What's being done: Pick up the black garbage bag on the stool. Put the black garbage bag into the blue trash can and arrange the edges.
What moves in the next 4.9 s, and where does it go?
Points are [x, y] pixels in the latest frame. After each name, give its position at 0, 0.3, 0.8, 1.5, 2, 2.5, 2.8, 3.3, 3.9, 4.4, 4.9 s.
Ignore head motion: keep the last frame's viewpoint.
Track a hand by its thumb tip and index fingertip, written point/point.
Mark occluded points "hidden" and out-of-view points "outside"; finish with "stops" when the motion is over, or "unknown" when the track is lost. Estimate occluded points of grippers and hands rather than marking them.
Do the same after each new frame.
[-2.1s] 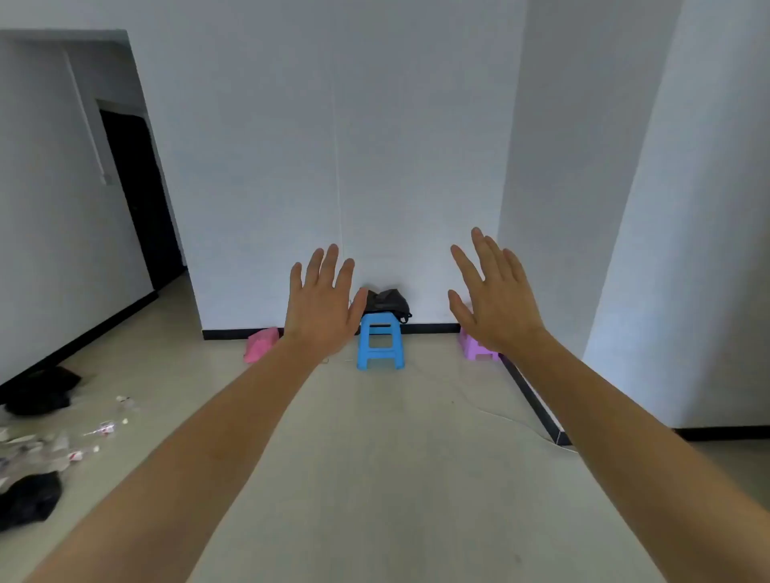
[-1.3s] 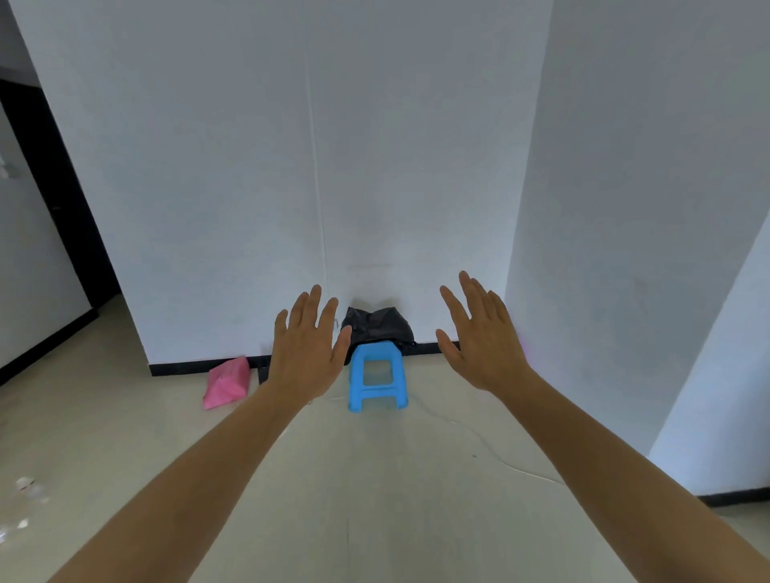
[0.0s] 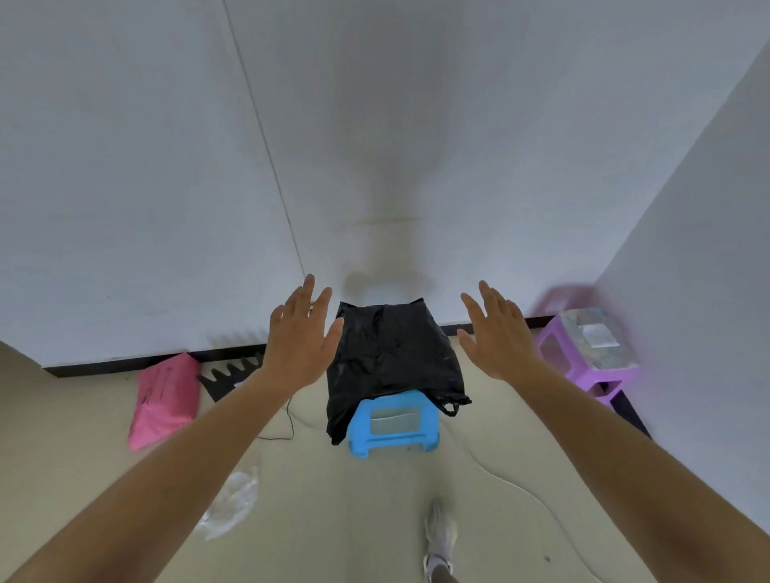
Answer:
black garbage bag: [391, 355] [391, 355] [391, 355] [392, 341] [439, 361] outside hidden hidden hidden hidden hidden
left hand: [338, 320]/[326, 290] [362, 305]/[348, 290] [364, 394]/[356, 378] [363, 353]/[361, 350] [399, 312]/[406, 306] [768, 551]/outside unknown
right hand: [460, 329]/[468, 292] [438, 317]/[440, 295] [412, 388]/[411, 358] [412, 321]/[416, 321] [516, 385]/[519, 373] outside unknown

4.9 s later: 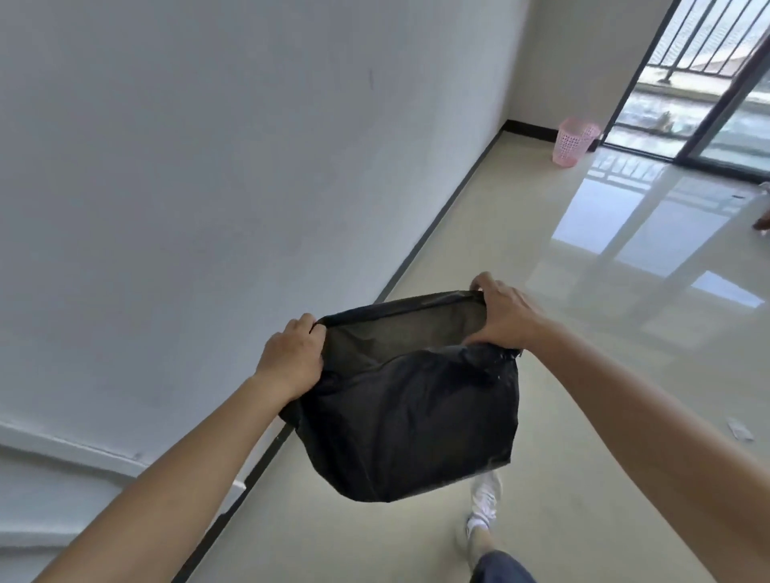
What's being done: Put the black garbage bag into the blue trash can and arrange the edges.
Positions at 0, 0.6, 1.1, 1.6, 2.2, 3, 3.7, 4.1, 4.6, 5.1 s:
black garbage bag: [407, 397] [388, 305] [363, 345] [360, 362] [366, 384] [357, 371] [356, 371] [357, 362] [361, 356] [366, 358]
left hand: [316, 350]/[318, 339] [358, 334]/[331, 311] [357, 372]/[331, 353] [349, 376]/[339, 357] [356, 391]/[348, 386] [327, 369]/[314, 365] [330, 378]/[327, 379] [331, 376]/[325, 374] [374, 374]/[365, 362] [381, 370]/[378, 363]
right hand: [459, 343]/[473, 292] [417, 265]/[413, 268] [385, 326]/[376, 319] [381, 351]/[368, 349] [373, 367]/[372, 371] [369, 342]/[359, 347] [353, 346]/[357, 337] [372, 328]/[380, 330] [395, 340]/[396, 345] [380, 341]/[379, 336]

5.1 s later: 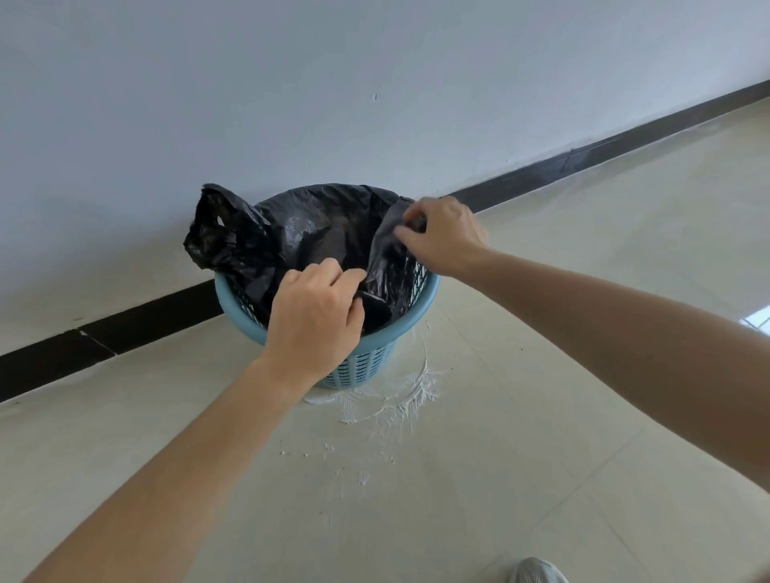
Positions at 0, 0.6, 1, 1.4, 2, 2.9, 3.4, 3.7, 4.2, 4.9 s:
black garbage bag: [331, 240] [337, 258] [337, 266] [333, 262] [324, 263] [308, 269] [322, 272] [315, 274] [318, 282] [318, 282]
left hand: [352, 295]/[356, 273] [384, 338]/[363, 338] [351, 350]/[346, 329] [267, 306]/[234, 289] [190, 304]/[160, 285] [207, 272]/[187, 260] [246, 293]/[262, 282] [221, 292]/[215, 269] [172, 211]/[112, 165] unknown
right hand: [398, 220]/[404, 216] [446, 292]/[442, 300] [462, 242]/[460, 246] [343, 345]/[353, 336] [315, 351]/[316, 341] [365, 259]/[353, 240] [399, 261]/[403, 216] [388, 253]/[387, 216] [356, 179]/[389, 125] unknown

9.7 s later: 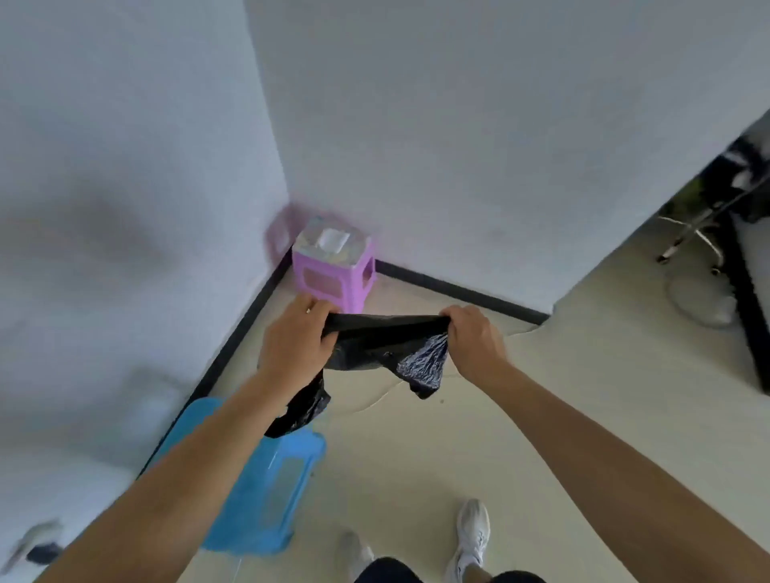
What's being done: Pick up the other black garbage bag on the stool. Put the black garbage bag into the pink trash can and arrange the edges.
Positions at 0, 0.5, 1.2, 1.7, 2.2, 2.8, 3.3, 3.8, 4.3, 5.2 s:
black garbage bag: [373, 346] outside outside outside outside hidden hidden hidden hidden hidden
left hand: [333, 333]/[328, 315] outside outside outside outside unknown
right hand: [453, 320]/[441, 317] outside outside unknown

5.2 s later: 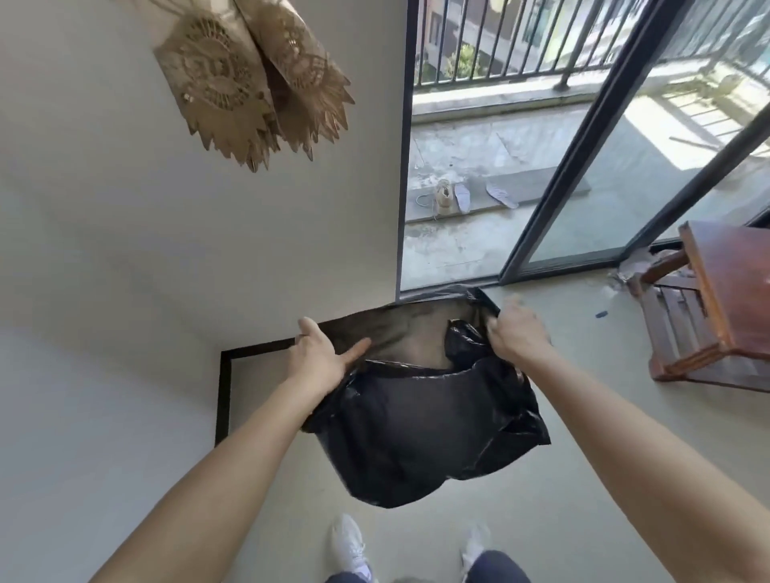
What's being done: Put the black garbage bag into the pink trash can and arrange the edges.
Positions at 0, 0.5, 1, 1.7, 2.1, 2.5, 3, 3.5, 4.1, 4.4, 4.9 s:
black garbage bag: [421, 403] [394, 377] [361, 356] [355, 374] [360, 374] [365, 382] [365, 379] [366, 375] [355, 361] stops
left hand: [372, 338]/[315, 335] [347, 353]/[341, 356] [328, 352]/[327, 354] [337, 360]/[334, 355] [341, 356]/[329, 351] [351, 364]/[332, 364] [323, 358]/[320, 354] [344, 358]/[333, 355] [323, 353]/[317, 357] [332, 357]/[322, 348] [328, 362]/[327, 365]
right hand: [493, 316]/[511, 315] [411, 325]/[414, 336] [381, 330]/[382, 333] [364, 373]/[367, 375] [379, 348]/[373, 346] [371, 361]/[362, 343] [376, 348]/[373, 347] [371, 346]/[365, 335] [377, 339]/[378, 335] [378, 333]/[378, 332] [399, 350]/[395, 354]

